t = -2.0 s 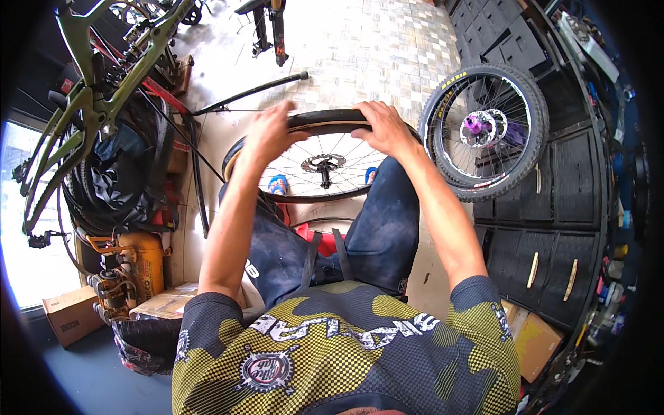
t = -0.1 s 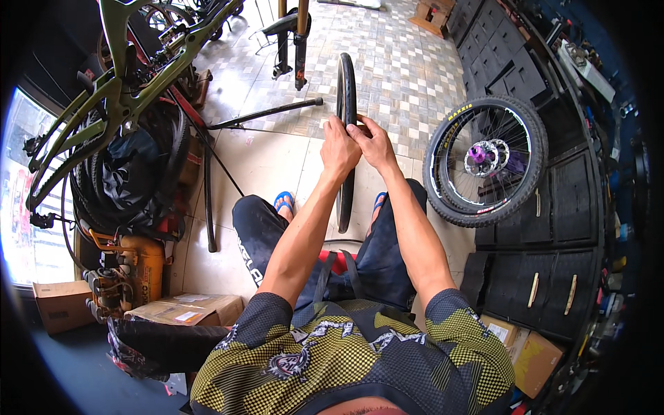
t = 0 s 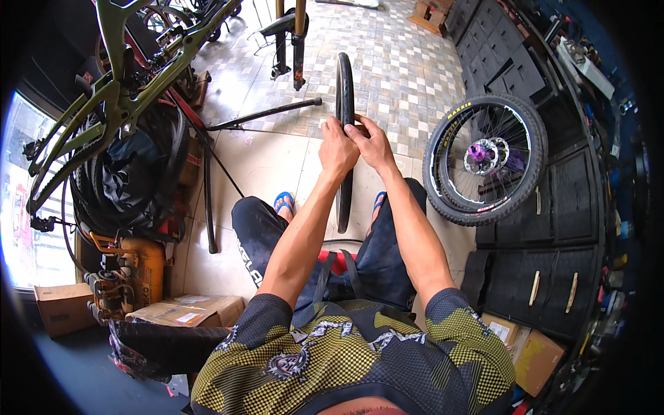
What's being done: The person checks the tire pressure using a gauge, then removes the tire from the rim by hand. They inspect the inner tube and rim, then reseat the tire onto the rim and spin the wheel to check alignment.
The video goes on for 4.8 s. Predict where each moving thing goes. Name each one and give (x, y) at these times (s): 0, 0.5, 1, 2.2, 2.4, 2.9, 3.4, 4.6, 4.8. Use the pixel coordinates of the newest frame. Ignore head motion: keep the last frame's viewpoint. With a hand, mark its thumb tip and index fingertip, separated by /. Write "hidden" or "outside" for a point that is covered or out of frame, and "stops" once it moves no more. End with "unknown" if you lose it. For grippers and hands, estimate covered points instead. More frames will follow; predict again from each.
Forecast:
bicycle wheel with black rim and tan-wall tire: (344, 140) (343, 138) (342, 139) (336, 146) (350, 138) (341, 161) (333, 162) (332, 159) (332, 156)
left hand: (360, 129)/(338, 128) (358, 127)/(335, 127) (352, 132)/(333, 125) (311, 161)/(320, 135) (326, 129)/(313, 110) (318, 135)/(305, 123) (328, 139)/(311, 125) (333, 141)/(318, 129) (335, 138)/(321, 127)
right hand: (347, 127)/(350, 117) (343, 127)/(349, 116) (342, 130)/(348, 119) (374, 127)/(377, 91) (366, 119)/(373, 106) (354, 129)/(362, 119) (334, 136)/(346, 124) (344, 139)/(353, 127) (343, 135)/(351, 127)

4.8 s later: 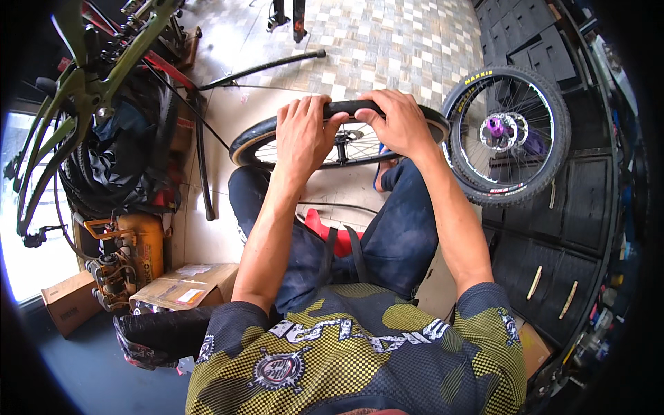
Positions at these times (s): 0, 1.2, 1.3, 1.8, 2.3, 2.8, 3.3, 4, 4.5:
bicycle wheel with black rim and tan-wall tire: (340, 137) (340, 144) (341, 141) (339, 129) (335, 135) (336, 131) (335, 121) (337, 125) (334, 132)
left hand: (344, 115)/(327, 100) (331, 92)/(321, 103) (331, 81)/(319, 97) (325, 58)/(318, 80) (322, 61)/(315, 77) (320, 59)/(309, 71) (320, 51)/(317, 53) (328, 39)/(317, 54) (311, 53)/(303, 71)
right hand: (355, 113)/(364, 100) (344, 86)/(355, 99) (344, 80)/(354, 93) (343, 54)/(354, 75) (343, 58)/(350, 74) (334, 54)/(348, 69) (334, 38)/(339, 45) (341, 38)/(348, 52) (321, 52)/(333, 65)

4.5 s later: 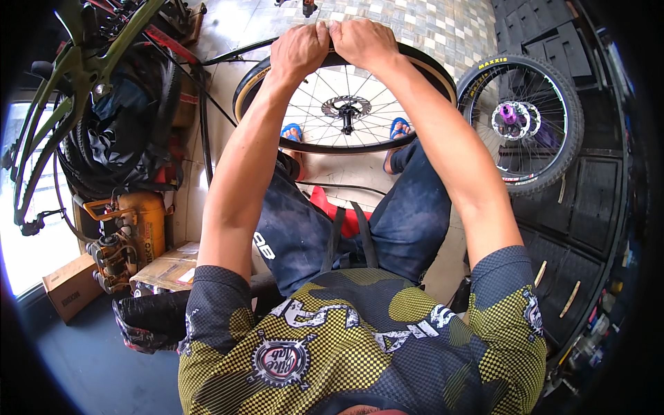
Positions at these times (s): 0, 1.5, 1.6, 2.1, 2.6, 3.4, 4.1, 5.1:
bicycle wheel with black rim and tan-wall tire: (345, 106) (346, 112) (347, 111) (347, 105) (347, 109) (330, 89) (358, 86) (357, 91)
left hand: (323, 23)/(314, 42) (327, 32)/(320, 47) (337, 30)/(324, 47) (347, 24)/(336, 35) (354, 32)/(332, 43) (336, 33)/(306, 25) (375, 45)/(344, 31) (373, 82)/(347, 62)
right hand: (334, 22)/(346, 37) (352, 27)/(369, 43) (359, 29)/(374, 48) (363, 18)/(367, 32) (360, 26)/(370, 44) (432, 194)/(449, 174) (418, 183)/(444, 169) (440, 128)/(446, 119)

